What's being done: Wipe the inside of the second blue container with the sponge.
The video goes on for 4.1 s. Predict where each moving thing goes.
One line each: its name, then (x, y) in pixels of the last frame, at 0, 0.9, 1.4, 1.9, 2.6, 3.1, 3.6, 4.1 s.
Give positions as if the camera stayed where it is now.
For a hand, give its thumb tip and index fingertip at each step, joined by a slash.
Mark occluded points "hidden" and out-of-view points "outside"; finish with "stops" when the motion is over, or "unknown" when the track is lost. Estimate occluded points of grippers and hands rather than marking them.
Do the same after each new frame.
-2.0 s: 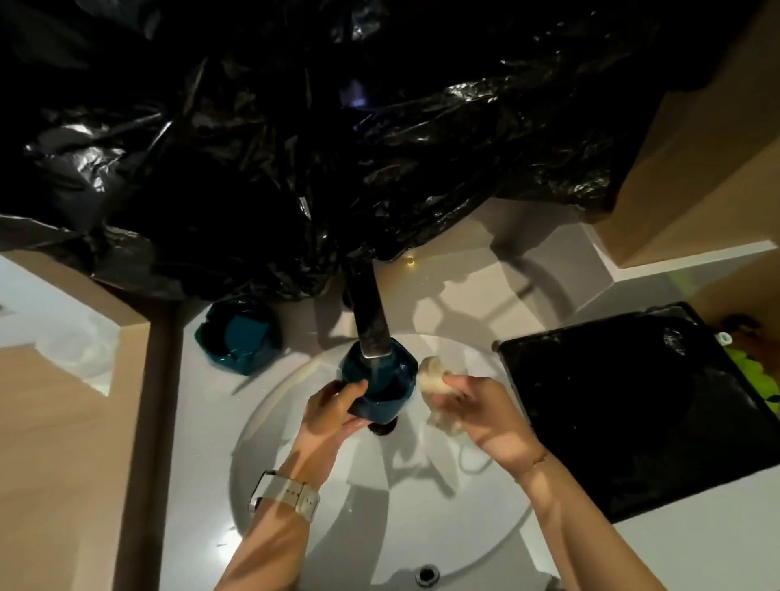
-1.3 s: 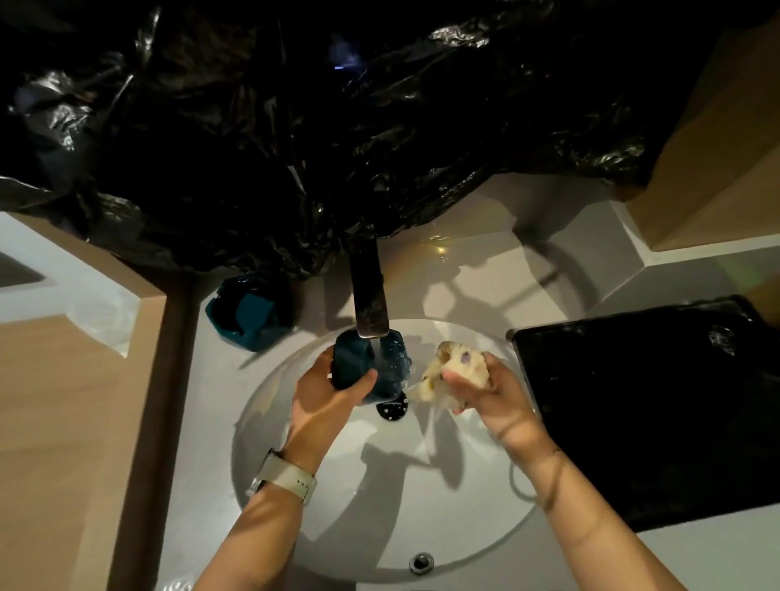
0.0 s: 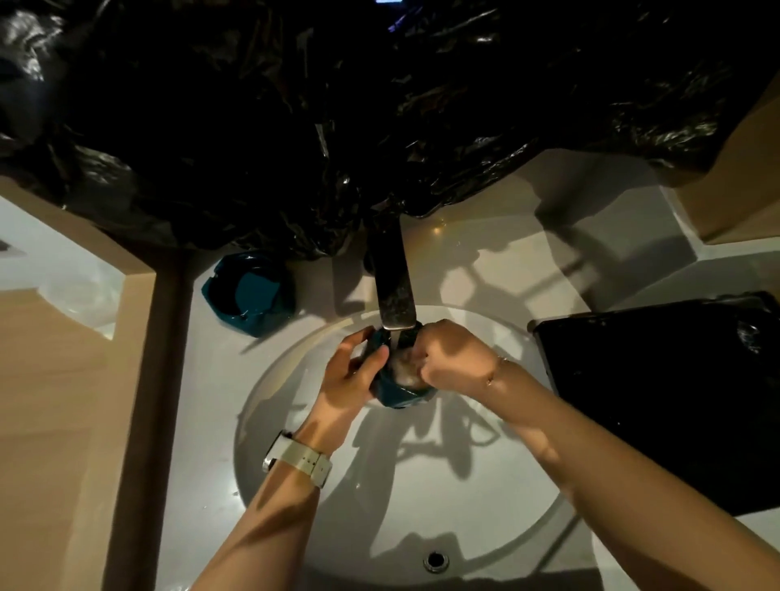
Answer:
cream patterned sponge cloth: (408, 368) (417, 373) (414, 374) (412, 377) (410, 359) (473, 361) (440, 342) (433, 361)
left hand: (383, 348)/(375, 331) (396, 347)/(393, 331) (384, 348)/(380, 332) (384, 354)/(380, 336) (398, 348)/(398, 338) (390, 358)/(387, 341) (397, 350)/(382, 331) (405, 349)/(384, 329)
right hand: (413, 358)/(413, 365) (428, 368)/(429, 372) (425, 366)/(434, 373) (419, 367)/(430, 381) (423, 366)/(408, 368) (497, 328)/(485, 346) (442, 336)/(432, 343) (435, 341)/(420, 354)

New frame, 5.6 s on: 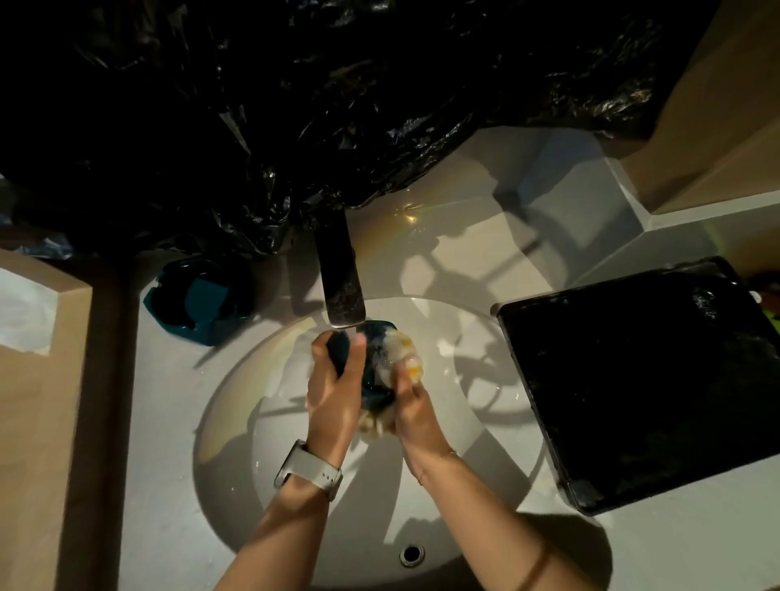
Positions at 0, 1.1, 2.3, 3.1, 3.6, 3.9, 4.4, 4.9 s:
teal faceted ceramic container: (368, 363) (364, 369) (365, 381) (385, 391) (369, 371) (366, 364) (351, 394) (350, 389)
cream patterned sponge cloth: (399, 366) (404, 347) (391, 348) (405, 356) (409, 355) (386, 327) (365, 341) (351, 338)
left hand: (359, 337)/(346, 332) (342, 347)/(337, 338) (346, 351)/(343, 340) (370, 415)/(360, 398) (365, 350)/(365, 370) (352, 332)/(370, 333) (342, 354)/(356, 363) (334, 353)/(350, 372)
right hand: (396, 361)/(369, 377) (390, 325)/(373, 344) (378, 339)/(374, 348) (374, 356)/(367, 358) (398, 354)/(390, 332) (373, 327)/(372, 307) (339, 332)/(335, 342) (350, 334)/(336, 342)

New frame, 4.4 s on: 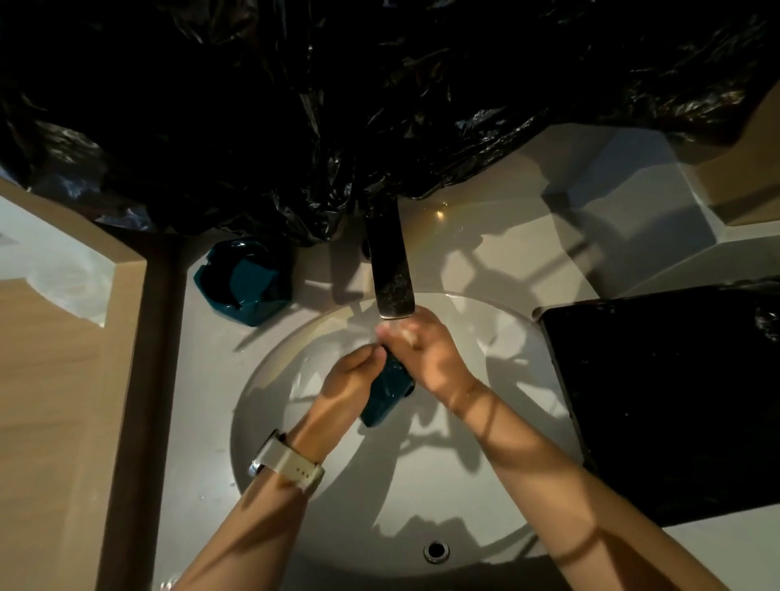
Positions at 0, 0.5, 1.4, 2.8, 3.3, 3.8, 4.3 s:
teal faceted ceramic container: (386, 385) (387, 381) (397, 357) (391, 372) (380, 385) (374, 366) (386, 361)
cream patterned sponge cloth: (406, 334) (388, 330) (433, 353) (400, 345) (368, 329) (410, 368) (425, 339)
left hand: (380, 345)/(393, 355) (373, 344)/(386, 363) (356, 329)/(388, 336) (377, 336)/(401, 334) (362, 350)/(383, 351) (346, 315)/(361, 329) (351, 327)/(368, 334)
right hand: (380, 323)/(376, 333) (388, 326)/(373, 332) (442, 355)/(436, 325) (389, 339)/(382, 328) (369, 329)/(365, 348) (399, 319)/(381, 327) (399, 321)/(393, 314)

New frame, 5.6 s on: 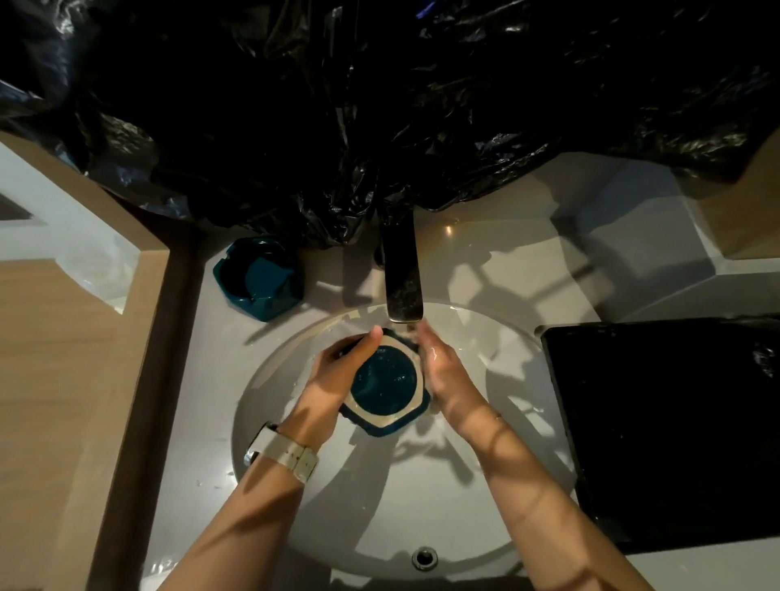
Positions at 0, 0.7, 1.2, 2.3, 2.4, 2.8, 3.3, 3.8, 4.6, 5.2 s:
teal faceted ceramic container: (384, 381) (375, 342) (381, 342) (372, 344) (375, 344) (382, 359) (369, 346) (396, 360) (403, 356) (407, 365)
cream patterned sponge cloth: (418, 334) (422, 352) (432, 336) (427, 342) (429, 337) (424, 346) (418, 358) (427, 395) (447, 366) (466, 368)
left hand: (385, 329)/(389, 340) (354, 311)/(365, 323) (383, 340)/(357, 348) (368, 339)/(356, 342) (371, 340)/(356, 341) (372, 321)/(377, 330) (351, 332)/(345, 337) (354, 323)/(391, 331) (402, 384)/(401, 367) (382, 344)/(393, 343)
right hand: (412, 319)/(384, 335) (414, 348)/(408, 329) (417, 324)/(414, 320) (406, 326)/(396, 324) (404, 325)/(395, 322) (420, 320)/(404, 317) (397, 344)/(392, 335) (421, 331)/(406, 331) (425, 342)/(425, 342) (464, 350)/(450, 345)

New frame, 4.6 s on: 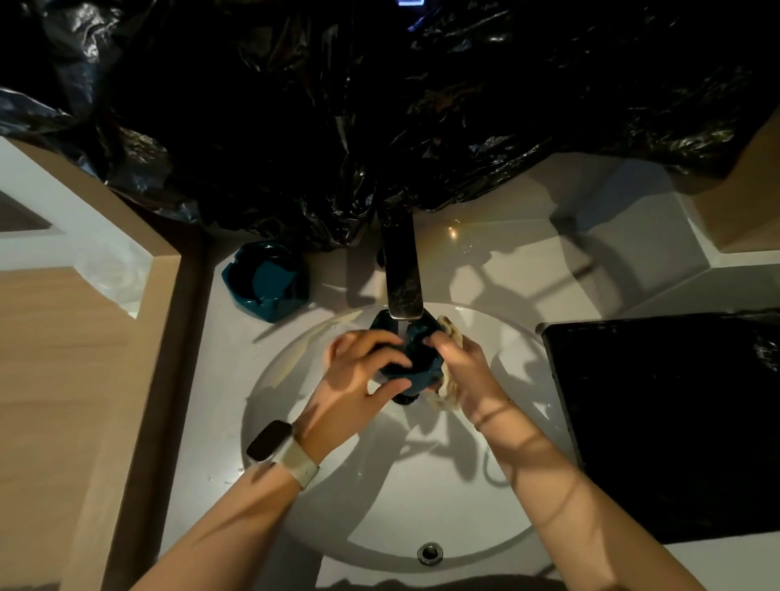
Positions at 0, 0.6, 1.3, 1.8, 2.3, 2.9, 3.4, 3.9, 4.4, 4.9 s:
teal faceted ceramic container: (406, 353) (410, 362) (409, 374) (407, 363) (406, 364) (400, 368) (396, 366) (382, 350) (373, 357) (385, 359)
cream patterned sponge cloth: (448, 363) (468, 364) (420, 373) (413, 364) (413, 363) (392, 331) (393, 341) (463, 388) (461, 418) (452, 363)
left hand: (405, 381)/(404, 364) (385, 342)/(396, 342) (388, 349)/(391, 351) (386, 334)/(392, 338) (382, 336)/(386, 341) (380, 334)/(387, 337) (380, 330)/(388, 337) (387, 339)/(371, 308) (372, 380)/(367, 321) (375, 333)/(367, 327)
right hand: (427, 340)/(427, 340) (465, 346)/(452, 342) (430, 372)/(418, 377) (426, 359)/(414, 360) (420, 354)/(415, 350) (400, 338)/(389, 344) (396, 346)/(383, 347) (467, 372)/(444, 358) (452, 374)/(459, 386) (453, 354)/(458, 333)

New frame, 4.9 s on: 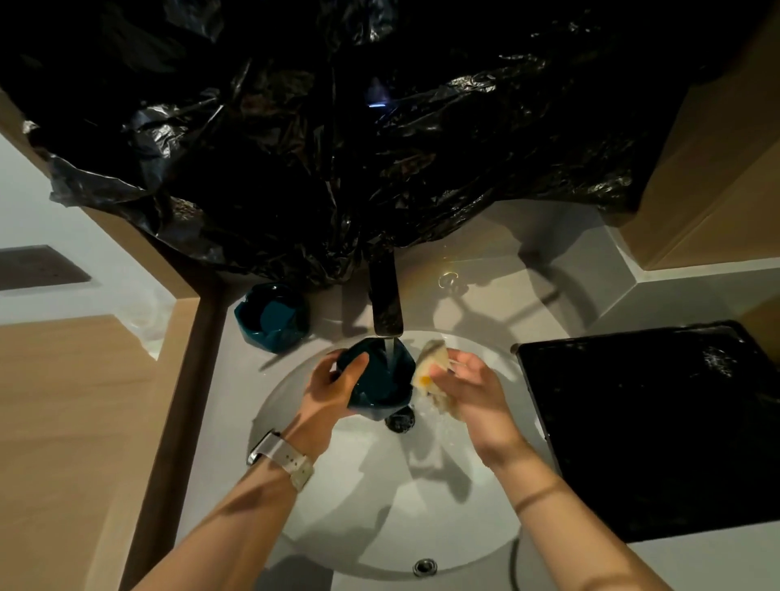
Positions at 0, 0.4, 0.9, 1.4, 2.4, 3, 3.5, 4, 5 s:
teal faceted ceramic container: (375, 378) (389, 379) (392, 396) (389, 387) (393, 380) (399, 385) (409, 393) (406, 397) (424, 402)
cream patterned sponge cloth: (433, 377) (408, 348) (407, 362) (407, 362) (420, 404) (428, 358) (436, 374) (458, 377) (505, 426)
left hand: (365, 354)/(359, 351) (383, 358)/(376, 351) (383, 375)/(381, 372) (380, 366)/(373, 365) (381, 363)/(372, 345) (382, 354)/(383, 364) (396, 406)/(397, 385) (404, 383)/(398, 394) (424, 395)/(414, 408)
right hand: (432, 367)/(438, 352) (405, 349)/(403, 335) (406, 360)/(406, 345) (394, 363)/(410, 353) (404, 381)/(402, 389) (414, 364)/(417, 359) (419, 373)/(414, 376) (438, 365)/(443, 364) (504, 391)/(503, 393)

